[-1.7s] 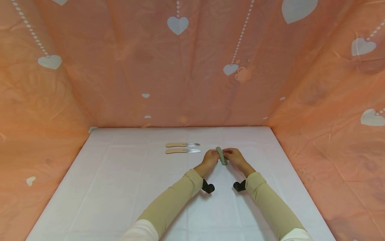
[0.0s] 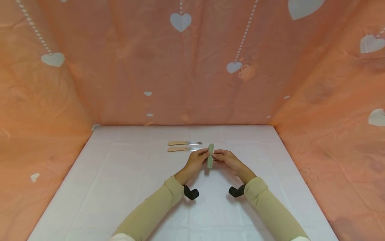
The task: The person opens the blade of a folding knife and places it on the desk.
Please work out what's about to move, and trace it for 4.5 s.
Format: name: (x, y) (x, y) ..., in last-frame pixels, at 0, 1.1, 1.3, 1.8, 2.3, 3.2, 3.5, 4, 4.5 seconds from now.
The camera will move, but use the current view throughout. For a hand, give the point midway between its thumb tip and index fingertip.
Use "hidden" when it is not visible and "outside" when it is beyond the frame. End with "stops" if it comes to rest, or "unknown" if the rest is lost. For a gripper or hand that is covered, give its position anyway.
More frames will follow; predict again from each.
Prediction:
green folding knife: (211, 156) (191, 169) (190, 170) (189, 169) (189, 172) (189, 174) stops
left hand: (208, 152) (188, 165) (188, 166) (187, 165) (187, 167) (187, 168) (187, 168) (185, 168) (183, 167)
right hand: (210, 155) (191, 168) (190, 169) (191, 168) (191, 167) (190, 169) (191, 169) (193, 169) (194, 168)

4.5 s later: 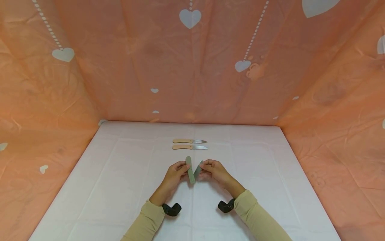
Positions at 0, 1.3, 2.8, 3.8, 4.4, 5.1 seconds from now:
green folding knife: (191, 173) (190, 169) (187, 161) (187, 160) (187, 158) (188, 154)
left hand: (188, 165) (181, 162) (175, 159) (175, 159) (175, 159) (176, 156)
right hand: (199, 167) (202, 163) (203, 161) (203, 163) (202, 159) (202, 156)

